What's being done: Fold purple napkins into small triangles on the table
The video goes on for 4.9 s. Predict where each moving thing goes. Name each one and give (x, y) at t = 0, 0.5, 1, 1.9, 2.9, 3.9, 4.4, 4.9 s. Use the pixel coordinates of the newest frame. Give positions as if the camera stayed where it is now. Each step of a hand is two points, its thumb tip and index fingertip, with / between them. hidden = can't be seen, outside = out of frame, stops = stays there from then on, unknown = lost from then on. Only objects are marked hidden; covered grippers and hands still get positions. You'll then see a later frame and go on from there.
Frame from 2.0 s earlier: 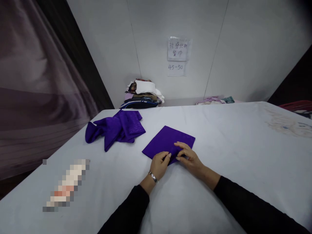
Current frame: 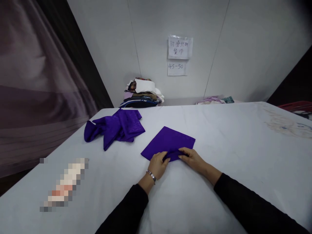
purple napkin: (169, 143) (168, 143) (168, 143) (168, 143) (168, 142) (168, 142) (169, 154) (166, 153)
left hand: (168, 158)/(170, 154) (170, 156)/(168, 163) (171, 158)/(172, 156) (171, 156)/(171, 153) (170, 158)/(170, 145) (168, 162)/(172, 157) (171, 163)/(169, 170) (162, 144)/(158, 150)
right hand: (180, 156)/(176, 153) (179, 155)/(178, 155) (179, 155)/(177, 155) (179, 154)/(176, 146) (179, 153)/(177, 141) (178, 160)/(172, 155) (183, 161)/(180, 155) (170, 142)/(171, 142)

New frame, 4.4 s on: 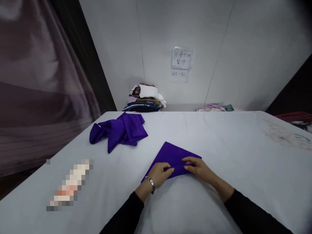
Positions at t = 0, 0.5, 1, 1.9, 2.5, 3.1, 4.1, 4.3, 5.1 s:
purple napkin: (172, 159) (169, 158) (169, 157) (174, 170) (172, 165) (169, 160) (167, 161) (167, 162) (171, 159)
left hand: (174, 168)/(171, 174) (165, 149)/(161, 155) (165, 150)/(161, 156) (174, 203)/(175, 180) (168, 165)/(165, 153) (155, 166)/(155, 155) (143, 175)/(146, 165) (141, 177)/(145, 166) (175, 164)/(169, 152)
right hand: (185, 166)/(182, 160) (173, 147)/(174, 147) (174, 148)/(174, 147) (191, 199)/(183, 175) (180, 162)/(177, 154) (173, 149)/(170, 142) (173, 149)/(171, 142) (173, 149)/(171, 142) (170, 151)/(169, 143)

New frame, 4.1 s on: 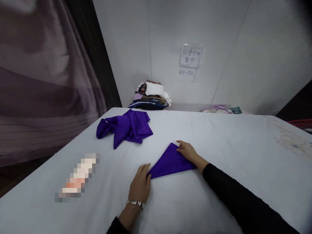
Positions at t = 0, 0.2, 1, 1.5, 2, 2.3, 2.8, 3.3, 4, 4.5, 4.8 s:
left hand: (148, 174)/(151, 164) (146, 175)/(150, 165) (180, 165)/(174, 152) (177, 163)/(174, 151) (180, 162)/(174, 151) (177, 159)/(173, 150) (168, 154)/(166, 148) (168, 153)/(168, 154) (166, 149)/(166, 152) stops
right hand: (178, 150)/(176, 142) (178, 149)/(176, 142) (176, 151)/(174, 143) (175, 163)/(172, 149) (214, 147)/(210, 144) (204, 164)/(202, 158) (204, 163)/(203, 160) (202, 163)/(203, 163) (202, 158)/(205, 163) (205, 157)/(204, 158) (178, 184)/(175, 163)

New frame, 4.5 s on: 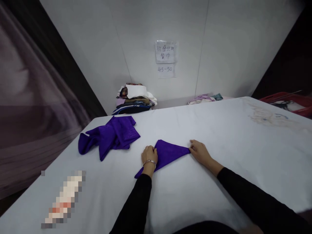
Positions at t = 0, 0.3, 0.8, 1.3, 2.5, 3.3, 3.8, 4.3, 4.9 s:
left hand: (155, 149)/(155, 151) (155, 149)/(155, 150) (155, 149)/(155, 150) (154, 149)/(154, 150) (155, 149)/(154, 151) (154, 150)/(154, 151) (173, 172)/(162, 158) (152, 186)/(140, 172) (164, 174)/(154, 159)
right hand: (191, 148)/(190, 149) (166, 180)/(163, 161) (178, 161)/(175, 148) (192, 150)/(191, 149) (177, 166)/(172, 155) (186, 162)/(182, 149) unknown

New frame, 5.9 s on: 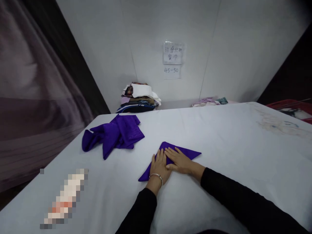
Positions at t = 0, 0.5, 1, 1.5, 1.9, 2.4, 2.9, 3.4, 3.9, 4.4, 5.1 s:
right hand: (167, 168)/(164, 151) (191, 149)/(188, 141) (176, 180)/(173, 159) (199, 150)/(196, 142) (197, 155)/(197, 157) (183, 165)/(180, 153) (165, 164)/(163, 151) unknown

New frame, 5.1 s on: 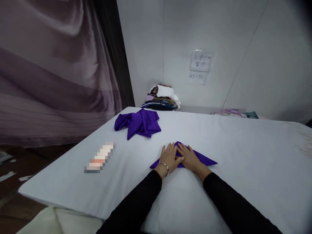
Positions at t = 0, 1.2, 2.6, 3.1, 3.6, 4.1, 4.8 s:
left hand: (182, 157)/(178, 146) (182, 159)/(175, 147) (181, 159)/(173, 147) (153, 159)/(147, 151) (197, 169)/(187, 154) (165, 171)/(157, 157) (176, 169)/(173, 156)
right hand: (176, 157)/(176, 147) (185, 156)/(186, 145) unknown

